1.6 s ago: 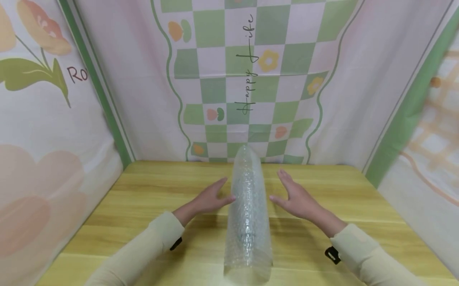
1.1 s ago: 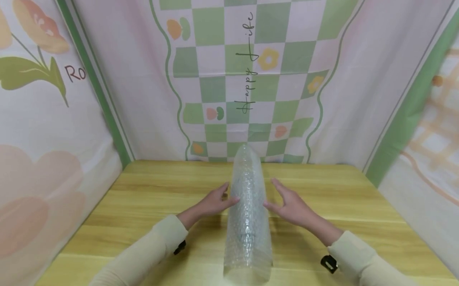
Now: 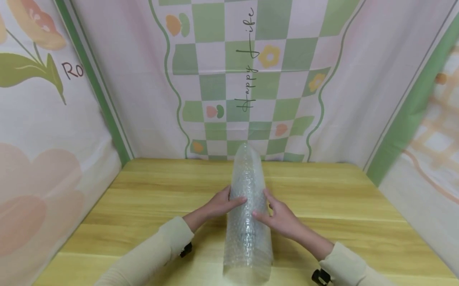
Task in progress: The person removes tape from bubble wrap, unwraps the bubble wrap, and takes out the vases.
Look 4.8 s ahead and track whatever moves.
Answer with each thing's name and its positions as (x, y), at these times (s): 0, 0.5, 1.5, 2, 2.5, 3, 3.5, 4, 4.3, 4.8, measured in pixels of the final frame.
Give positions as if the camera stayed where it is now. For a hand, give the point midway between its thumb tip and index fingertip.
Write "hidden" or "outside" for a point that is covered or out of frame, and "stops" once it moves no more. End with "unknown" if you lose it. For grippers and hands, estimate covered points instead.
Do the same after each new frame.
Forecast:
right hand: (269, 199) (267, 200) (271, 201) (270, 200) (271, 199) (271, 199) (270, 199) (270, 184) (270, 178) (264, 179)

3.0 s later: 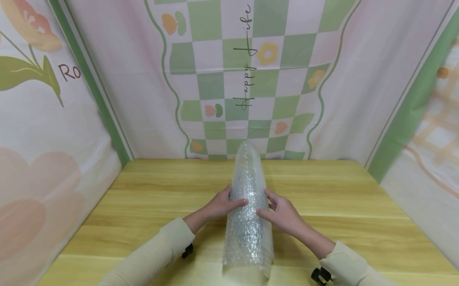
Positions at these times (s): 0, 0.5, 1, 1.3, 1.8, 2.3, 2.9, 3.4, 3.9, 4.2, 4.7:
right hand: (271, 198) (270, 198) (270, 183) (270, 177) (264, 178) stops

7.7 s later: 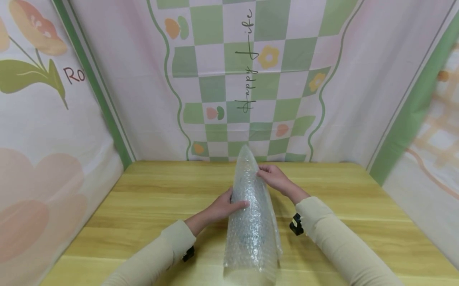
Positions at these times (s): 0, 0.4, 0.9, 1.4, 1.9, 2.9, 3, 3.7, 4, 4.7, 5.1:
clear bubble wrap sheet: (251, 213) (251, 213) (250, 213) (250, 213) (251, 214) (251, 213) (252, 213) (258, 214) (259, 214) stops
right hand: (265, 170) (265, 170) (265, 169) (265, 170) (265, 170) (269, 168) (270, 168) (280, 175) (285, 178) (293, 189) (295, 193)

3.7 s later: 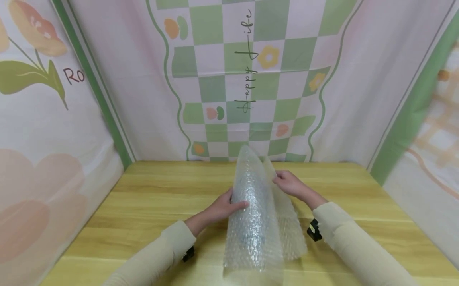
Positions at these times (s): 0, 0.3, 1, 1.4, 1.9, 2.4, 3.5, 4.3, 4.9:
right hand: (280, 175) (285, 178) (293, 189) (295, 193) (294, 198) (295, 200) (295, 202) (292, 209) unknown

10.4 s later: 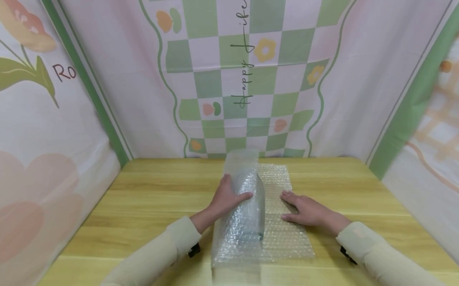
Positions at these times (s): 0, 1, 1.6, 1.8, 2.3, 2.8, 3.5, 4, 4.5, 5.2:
clear bubble wrap sheet: (257, 213) (254, 213) (254, 214) (254, 214) (254, 215) (254, 214) (252, 214) (251, 213) (249, 212) (247, 211)
left hand: (249, 183) (242, 183) (247, 183) (250, 183) (252, 185) (249, 184) (239, 181) (230, 182) (222, 183) (210, 182)

